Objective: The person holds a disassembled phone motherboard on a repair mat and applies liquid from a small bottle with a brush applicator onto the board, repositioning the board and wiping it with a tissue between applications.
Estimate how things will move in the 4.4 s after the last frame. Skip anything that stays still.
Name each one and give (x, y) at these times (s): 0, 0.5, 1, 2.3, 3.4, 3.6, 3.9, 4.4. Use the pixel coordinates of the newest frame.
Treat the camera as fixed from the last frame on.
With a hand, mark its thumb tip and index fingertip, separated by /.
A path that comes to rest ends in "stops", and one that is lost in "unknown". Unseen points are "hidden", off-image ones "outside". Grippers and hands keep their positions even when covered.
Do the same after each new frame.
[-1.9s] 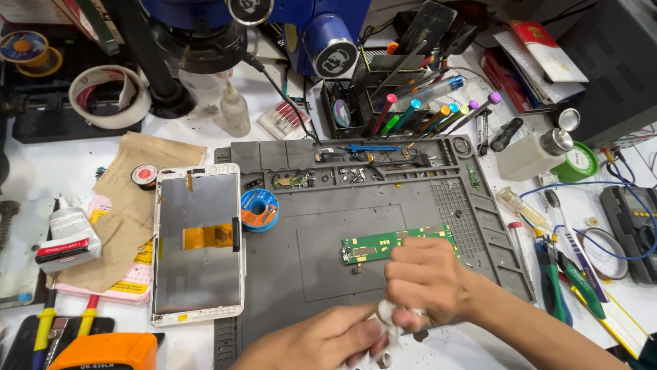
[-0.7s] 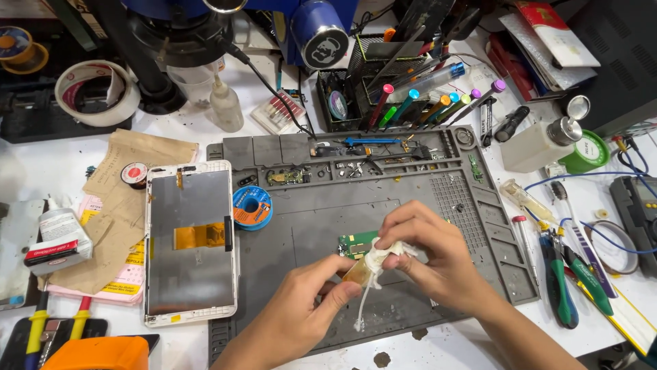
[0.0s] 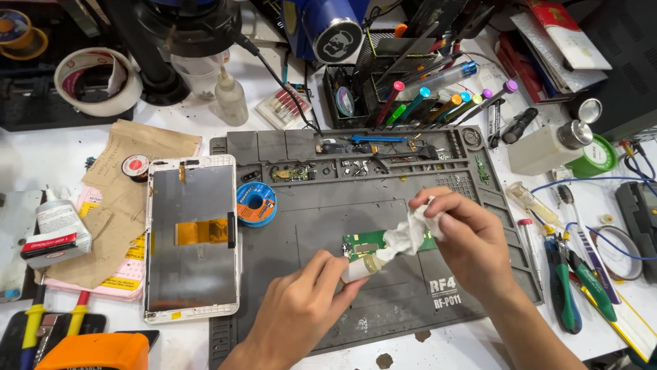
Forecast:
small bottle of amber liquid with tethered cap: (362, 267) (358, 270) (357, 270) (368, 274) (365, 268) (352, 254) (357, 261) (423, 266)
crumpled white tissue: (411, 232) (398, 264) (396, 264) (404, 266) (628, 202) (603, 208) stops
left hand: (359, 279)/(340, 278) (348, 279)/(338, 275) (338, 271)/(335, 277) (349, 278)/(347, 274) (364, 283)/(349, 272) (354, 271)/(357, 268) (352, 272)/(373, 263) (356, 271)/(349, 238)
right hand: (439, 225)/(428, 219) (385, 260)/(376, 252) (372, 267)/(374, 255) (419, 267)/(373, 250) (613, 201)/(655, 181) (599, 210)/(633, 177) (385, 287)/(371, 252) (409, 282)/(423, 263)

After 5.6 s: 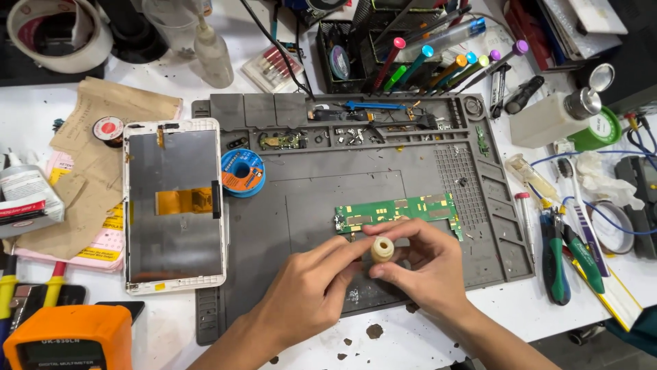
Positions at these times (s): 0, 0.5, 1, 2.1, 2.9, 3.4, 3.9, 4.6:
small bottle of amber liquid with tethered cap: (383, 250) (379, 212) (369, 215) (359, 217) (375, 211) (421, 200) (454, 192) (488, 176)
left hand: (354, 264)/(372, 239) (335, 232)/(334, 238) (315, 219)/(320, 214) (301, 213)/(313, 206) (299, 213)/(314, 207) (301, 207)/(314, 204) (304, 208)/(310, 204) (305, 212)/(310, 209)
right hand: (369, 270)/(382, 245) (377, 226)/(380, 202) (370, 218)/(369, 203) (365, 217)/(362, 207) (379, 217)/(378, 198) (433, 206)/(414, 190) (442, 195)/(445, 181) (506, 187)/(464, 176)

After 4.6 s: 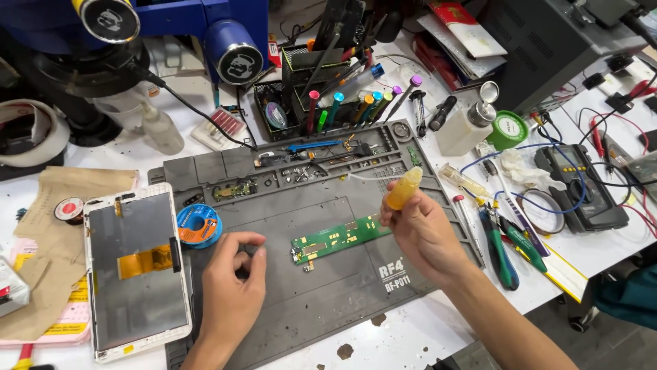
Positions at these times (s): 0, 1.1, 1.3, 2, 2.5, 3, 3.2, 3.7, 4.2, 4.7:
crumpled white tissue: (529, 172) (529, 172) (529, 172) (530, 156) (451, 221) (419, 278) (383, 283) (368, 283) (375, 277) (369, 271)
right hand: (416, 196)/(388, 193) (399, 111)/(410, 121) (407, 132)/(411, 120) (529, 148)/(534, 147) (471, 217)/(468, 205) (430, 268)/(414, 267) (383, 293)/(376, 269) (367, 282)/(362, 272) (376, 281)/(369, 271) (366, 280)/(360, 260)

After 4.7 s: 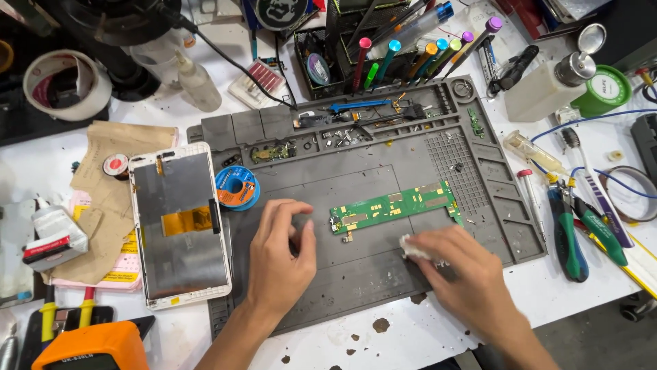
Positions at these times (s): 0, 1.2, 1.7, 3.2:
crumpled white tissue: (416, 250) (360, 193) (344, 210) (359, 193)
left hand: (310, 227)/(311, 215) (345, 237)/(322, 200) (344, 242)/(324, 201) (341, 249)/(327, 193)
right hand: (411, 258)/(407, 238) (357, 188)/(359, 187) (353, 216)/(352, 211) (367, 197)/(366, 162)

